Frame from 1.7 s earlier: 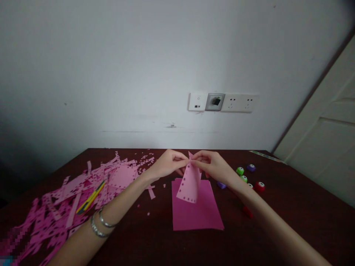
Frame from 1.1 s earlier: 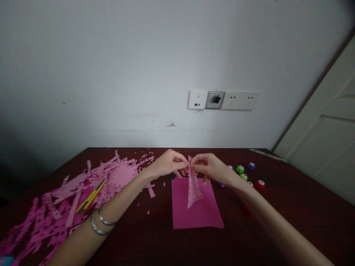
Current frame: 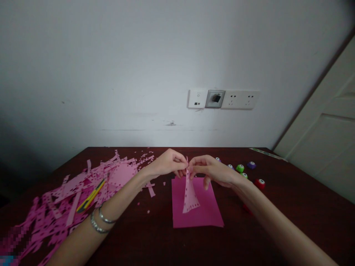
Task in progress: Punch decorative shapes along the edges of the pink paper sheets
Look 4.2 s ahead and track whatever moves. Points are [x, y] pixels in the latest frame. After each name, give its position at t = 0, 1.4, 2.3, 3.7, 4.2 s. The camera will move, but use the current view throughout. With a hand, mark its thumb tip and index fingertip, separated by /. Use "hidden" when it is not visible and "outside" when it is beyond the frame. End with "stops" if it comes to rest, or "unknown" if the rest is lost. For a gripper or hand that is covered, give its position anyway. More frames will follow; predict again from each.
light pink punched sheet: [190, 192] [189, 179] [190, 171] [187, 168] [163, 143]
left hand: [188, 167]/[188, 171] [177, 165]/[177, 168] [185, 159]/[186, 162] [179, 159]/[179, 163] [158, 135]/[160, 138]
right hand: [190, 170]/[189, 173] [191, 162]/[189, 162] [186, 160]/[187, 165] [190, 164]/[190, 166] [168, 173]/[167, 174]

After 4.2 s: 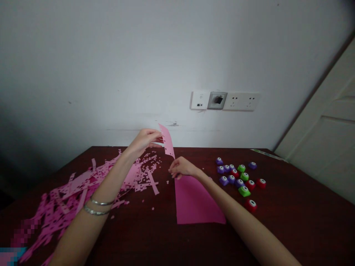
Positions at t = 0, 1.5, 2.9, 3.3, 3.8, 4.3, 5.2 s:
light pink punched sheet: [168, 142] [193, 157] [200, 199] [200, 196] [199, 193] [195, 177] [197, 178]
dark pink sheet: [198, 201] [198, 201] [199, 202] [199, 200] [198, 196] [195, 177] [198, 177]
left hand: [163, 135]/[165, 137] [179, 151]/[179, 147] [186, 184]/[185, 175] [186, 189]/[183, 179] [186, 180]/[187, 176] [186, 170]/[184, 162] [186, 182]/[187, 175]
right hand: [171, 172]/[171, 173] [205, 160]/[202, 155] [215, 196]/[213, 186] [215, 196]/[215, 191] [214, 193]/[217, 185] [208, 177]/[206, 177] [210, 186]/[210, 177]

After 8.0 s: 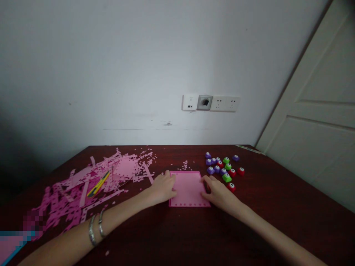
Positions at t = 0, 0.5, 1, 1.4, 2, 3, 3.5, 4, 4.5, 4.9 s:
purple craft punch: [211, 171] [212, 169] [202, 158] [180, 146] hidden hidden [174, 147] stops
red craft punch: [231, 188] [231, 187] [220, 164] [195, 150] [186, 149] stops
purple craft punch: [209, 162] [209, 162] [209, 162] [209, 162] [209, 162] [187, 141] [171, 150] [177, 150] stops
purple craft punch: [208, 155] [208, 155] [208, 155] [208, 155] [208, 155] [203, 142] [192, 148] stops
purple craft punch: [214, 161] [214, 161] [214, 161] [214, 161] [214, 161] [214, 161] [214, 161] [214, 161] [204, 153] [183, 145]
purple craft punch: [218, 160] [218, 160] [218, 160] [218, 160] [218, 160] [218, 160] [218, 160] [218, 160] [216, 157] [204, 144]
left hand: [176, 191]/[175, 182] [219, 177]/[211, 168] [200, 157]/[203, 160] [183, 148]/[181, 148] [188, 147]/[185, 148] [186, 145]/[189, 146] [173, 156]/[171, 153] [210, 160]/[209, 156] [207, 157]/[207, 157] [182, 146]/[184, 147]
right hand: [204, 191]/[203, 184] [227, 189]/[228, 183] [223, 163]/[215, 164] [192, 152]/[193, 150] [200, 149]/[197, 147] [203, 141]/[200, 140] [191, 149]/[191, 144] [218, 158]/[214, 157] [215, 158]/[216, 159] [205, 143]/[203, 146]

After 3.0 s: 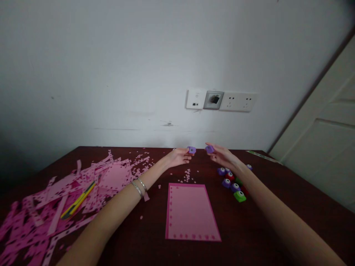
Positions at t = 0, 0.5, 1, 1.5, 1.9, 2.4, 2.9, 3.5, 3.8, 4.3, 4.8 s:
purple craft punch: [192, 150] [171, 158] [178, 164] stops
purple craft punch: [210, 149] [196, 154] stops
purple craft punch: [221, 171] [221, 171] [221, 171] [211, 163] [186, 153] [179, 154] [173, 156] stops
purple craft punch: [227, 171] [227, 171] [227, 171] [226, 168] [213, 154] [206, 158] stops
purple craft punch: [226, 183] [226, 183] [226, 183] [226, 183] [226, 183] [226, 183] [226, 183] [227, 181] [223, 173] [197, 155] [193, 156]
red craft punch: [230, 176] [230, 176] [230, 176] [230, 176] [230, 176] [230, 176] [230, 176] [230, 174] [230, 168] [216, 159] [207, 159]
left hand: [189, 151]/[192, 153] [173, 163]/[171, 158] [217, 171]/[217, 165] [215, 167]/[214, 166] [184, 154]/[186, 154] [178, 164]/[177, 162] [207, 171]/[205, 165] [231, 189]/[228, 179] [223, 175]/[222, 170] [196, 158]/[196, 155] [193, 160]/[196, 157]
right hand: [210, 148]/[206, 145] [194, 154]/[194, 148] [227, 169]/[222, 167] [224, 169]/[225, 169] [214, 151]/[211, 155] [203, 156]/[208, 158] [224, 171]/[224, 170] [231, 174]/[226, 174] [229, 170]/[225, 168] [219, 161]/[215, 157] [208, 161]/[207, 157]

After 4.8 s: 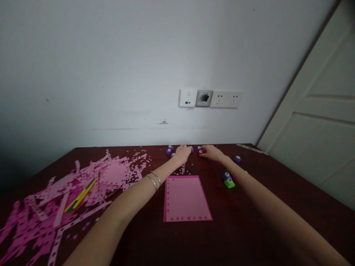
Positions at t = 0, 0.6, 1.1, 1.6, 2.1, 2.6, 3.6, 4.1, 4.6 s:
purple craft punch: [226, 177] [224, 175] [207, 161] [174, 159] [177, 153] stops
green craft punch: [230, 183] [229, 182] [229, 162] [197, 160] [188, 152] stops
green craft punch: [230, 170] [230, 170] [230, 170] [230, 170] [230, 170] [230, 170] [181, 166] [175, 152] [175, 152]
red craft punch: [235, 176] [235, 176] [235, 176] [235, 176] [235, 176] [234, 177] [210, 166] [190, 152] hidden
left hand: [187, 154]/[191, 152] [225, 180]/[228, 177] [203, 161]/[206, 160] [176, 163]/[174, 164] [179, 155]/[177, 152] [218, 167]/[221, 163] [186, 169]/[185, 166] [178, 155]/[175, 153] [208, 157]/[206, 153]
right hand: [201, 155]/[201, 151] [224, 185]/[228, 182] [232, 158]/[222, 166] [195, 161]/[200, 162] [185, 154]/[190, 153] [229, 170]/[232, 171] [209, 169]/[208, 166] [188, 154]/[190, 152] [232, 166]/[231, 160]

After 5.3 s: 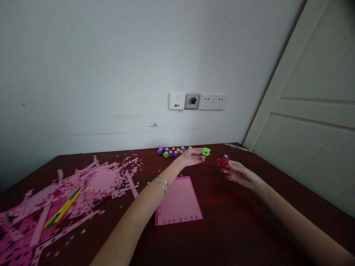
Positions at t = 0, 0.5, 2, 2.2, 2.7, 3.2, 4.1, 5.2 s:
yellow utility knife: [64, 208] [64, 208] [64, 208] [64, 208] [64, 208] [67, 209] [52, 175] [184, 204]
green craft punch: [206, 151] [172, 165] hidden hidden [164, 156] stops
red craft punch: [222, 162] [194, 166] hidden hidden hidden hidden hidden hidden
purple craft punch: [226, 157] [226, 157] [196, 155] [193, 159] [191, 156] stops
left hand: [202, 152]/[210, 151] [173, 169]/[174, 167] [170, 157]/[173, 155] [170, 159]/[172, 158] [153, 201]/[161, 200] [65, 210]/[56, 217] [47, 176]/[42, 180] [164, 192]/[163, 182]
right hand: [227, 164]/[219, 161] [193, 168]/[193, 165] [201, 153]/[191, 152] [197, 156]/[187, 156] [190, 158]/[190, 153] [190, 148]/[190, 146] [162, 154]/[161, 154] [184, 225]/[188, 215]

